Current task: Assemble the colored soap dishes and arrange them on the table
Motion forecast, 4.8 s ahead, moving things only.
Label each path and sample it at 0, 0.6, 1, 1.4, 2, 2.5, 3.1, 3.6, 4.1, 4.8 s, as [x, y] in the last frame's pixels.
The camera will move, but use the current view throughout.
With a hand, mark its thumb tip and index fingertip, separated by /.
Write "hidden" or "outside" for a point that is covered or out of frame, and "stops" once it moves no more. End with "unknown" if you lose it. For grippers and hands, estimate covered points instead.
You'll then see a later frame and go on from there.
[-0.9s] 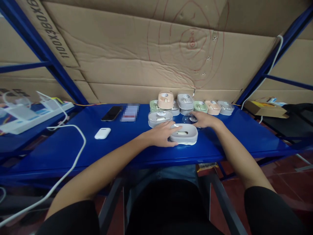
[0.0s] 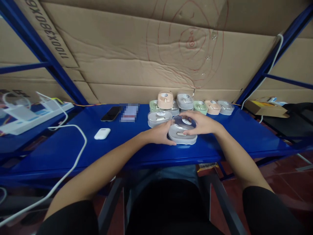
grey soap dish body: [182, 135] [181, 134] [181, 134] [182, 135] [183, 136] [183, 135] [188, 131] [188, 119] stops
clear soap dish lid: [184, 122] [180, 129] [179, 129] [181, 130] [183, 133] [183, 131] [188, 127] [187, 116] stops
grey soap dish body: [225, 108] [225, 108] [225, 108] [225, 108] [225, 108] [225, 108] [225, 108] [228, 107] [211, 116] [175, 135]
clear soap dish lid: [225, 104] [225, 104] [225, 104] [225, 104] [225, 104] [225, 104] [225, 104] [227, 104] [212, 112] [175, 130]
left hand: [176, 146]/[178, 120] [177, 145]/[176, 117] [179, 143]/[178, 118] [181, 144]/[180, 117] [181, 148]/[182, 124] [179, 146]/[182, 124] [181, 138]/[184, 127] [181, 124]/[183, 115] [180, 128]/[182, 123] [170, 146]/[175, 120]
right hand: [182, 135]/[176, 118] [179, 141]/[172, 123] [178, 143]/[170, 122] [176, 122]/[173, 124] [178, 118]/[181, 122] [219, 96]/[216, 100] [221, 107]/[225, 105] [221, 109]/[231, 105] unknown

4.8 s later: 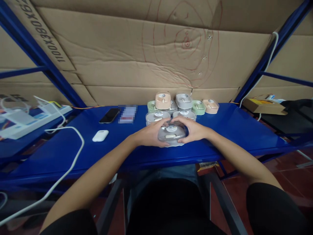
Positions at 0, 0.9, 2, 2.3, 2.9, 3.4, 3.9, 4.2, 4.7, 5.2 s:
grey soap dish body: [172, 134] [167, 138] [168, 134] [167, 137] [164, 139] [166, 140] [168, 138] stops
clear soap dish lid: [172, 130] [133, 138] [132, 137] [132, 137] [137, 135] [164, 135] [168, 134] stops
left hand: [169, 146]/[173, 120] [131, 151]/[135, 129] [160, 149]/[156, 127] [160, 149]/[155, 127] [139, 144]/[130, 125] [163, 147]/[160, 122] [165, 149]/[164, 123] [164, 147]/[161, 120] [165, 146]/[162, 120] [165, 149]/[163, 123]
right hand: [178, 143]/[168, 123] [172, 153]/[165, 135] [173, 144]/[169, 127] [170, 151]/[164, 130] [168, 154]/[162, 134] [176, 153]/[166, 119] [172, 151]/[164, 125] [172, 150]/[164, 125] [172, 150]/[164, 125] [174, 152]/[164, 126]

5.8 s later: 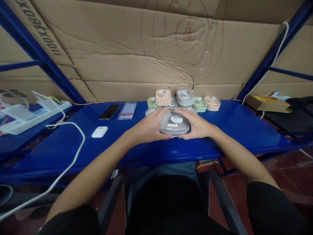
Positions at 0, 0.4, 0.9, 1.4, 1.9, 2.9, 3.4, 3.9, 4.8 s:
grey soap dish body: [175, 125] [226, 87] [227, 103] stops
clear soap dish lid: [176, 121] [228, 85] [227, 101] stops
grey soap dish with lid: [152, 112] [152, 112] [161, 117] [160, 116] [174, 123] [172, 128] [166, 124] [166, 124] [171, 120]
peach soap dish body: [212, 103] [212, 103] [212, 103] [212, 103] [212, 103] [212, 103] [209, 102] [216, 121] [213, 125]
clear soap dish lid: [212, 100] [212, 100] [212, 100] [212, 100] [212, 100] [212, 100] [209, 100] [217, 118] [213, 123]
left hand: [172, 137]/[172, 108] [161, 117]/[155, 104] [161, 125]/[155, 110] [160, 125]/[155, 110] [170, 135]/[174, 111] [167, 137]/[171, 118] [163, 134]/[164, 116] [162, 133]/[163, 115] [167, 132]/[168, 107]
right hand: [178, 139]/[170, 110] [217, 95]/[234, 85] [221, 105]/[234, 102] [234, 96]/[236, 96] [177, 137]/[169, 111] [194, 105]/[189, 104] [208, 103]/[209, 100] [209, 104]/[212, 107] [174, 137]/[166, 115]

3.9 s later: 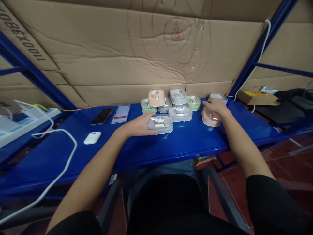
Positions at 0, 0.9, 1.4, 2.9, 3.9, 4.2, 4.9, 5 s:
grey soap dish body: [180, 114] [180, 114] [180, 114] [180, 114] [179, 114] [177, 116] [163, 127] [160, 127]
clear soap dish lid: [180, 111] [180, 111] [180, 111] [180, 111] [179, 111] [177, 113] [163, 123] [161, 122]
grey soap dish with lid: [160, 124] [164, 120] [213, 89] [204, 101] stops
peach soap dish body: [211, 118] [202, 121] stops
clear soap dish lid: [211, 115] [199, 119] stops
left hand: [157, 133]/[158, 115] [162, 132]/[161, 107] [162, 123]/[160, 107] [162, 124]/[162, 114] [162, 124]/[161, 115] [163, 125]/[162, 115] [161, 137]/[161, 115] [157, 136]/[158, 115]
right hand: [203, 102]/[206, 105] [168, 137]/[160, 115] [206, 92]/[217, 84] [205, 102]/[219, 95] [181, 116]/[181, 107] [181, 123]/[178, 109] [163, 136]/[160, 119] [160, 135]/[160, 117]

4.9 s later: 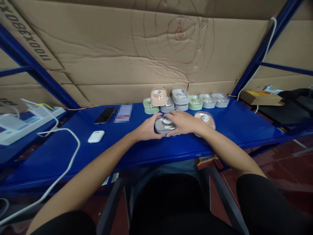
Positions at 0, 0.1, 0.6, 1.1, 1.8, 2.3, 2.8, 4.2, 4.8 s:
grey soap dish body: [165, 126] [163, 127] [155, 123] [158, 124] [158, 126] [155, 118] [150, 111] [163, 129] [163, 130]
clear soap dish lid: [165, 123] [164, 122] [174, 117] [178, 117] [183, 117] [179, 117] [176, 116] [167, 111] [164, 121]
left hand: [164, 136]/[163, 115] [160, 136]/[160, 115] [154, 135]/[155, 115] [157, 136]/[157, 112] [158, 136]/[159, 114] [156, 128]/[152, 108] [153, 120]/[144, 104] [161, 138]/[164, 120] [161, 142]/[161, 113]
right hand: [166, 136]/[163, 119] [163, 134]/[162, 116] [169, 124]/[177, 114] [169, 116]/[166, 110] [162, 139]/[157, 127] [169, 114]/[167, 109] [172, 122]/[177, 114] [166, 118]/[168, 103] [162, 130]/[160, 113]

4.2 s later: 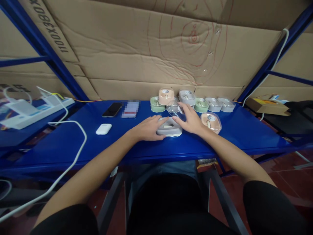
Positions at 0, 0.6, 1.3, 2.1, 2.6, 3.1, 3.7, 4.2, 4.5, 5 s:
grey soap dish body: [169, 127] [169, 128] [167, 127] [181, 102] [224, 93] [222, 98] stops
clear soap dish lid: [175, 110] [171, 120] [167, 123] [182, 98] [225, 91] [222, 95] stops
peach soap dish body: [211, 123] [211, 123] [211, 123] [211, 123] [211, 123] [211, 123] [211, 125] [177, 129] [175, 127] [173, 126]
clear soap dish lid: [211, 120] [211, 120] [211, 120] [211, 120] [211, 120] [211, 120] [211, 121] [177, 126] [175, 124] [174, 120]
left hand: [165, 136]/[169, 119] [165, 140]/[167, 112] [164, 137]/[166, 116] [160, 116]/[159, 104] [162, 120]/[160, 112] [162, 121]/[161, 114] [162, 121]/[161, 116] [168, 139]/[170, 115] [169, 136]/[170, 114] [167, 136]/[168, 112]
right hand: [172, 117]/[175, 103] [168, 128]/[167, 112] [165, 134]/[161, 119] [181, 111]/[185, 92] [218, 97]/[230, 89] [218, 98]/[232, 92] [199, 112]/[210, 117] [183, 141]/[174, 116] [177, 138]/[174, 118] [174, 132]/[173, 114]

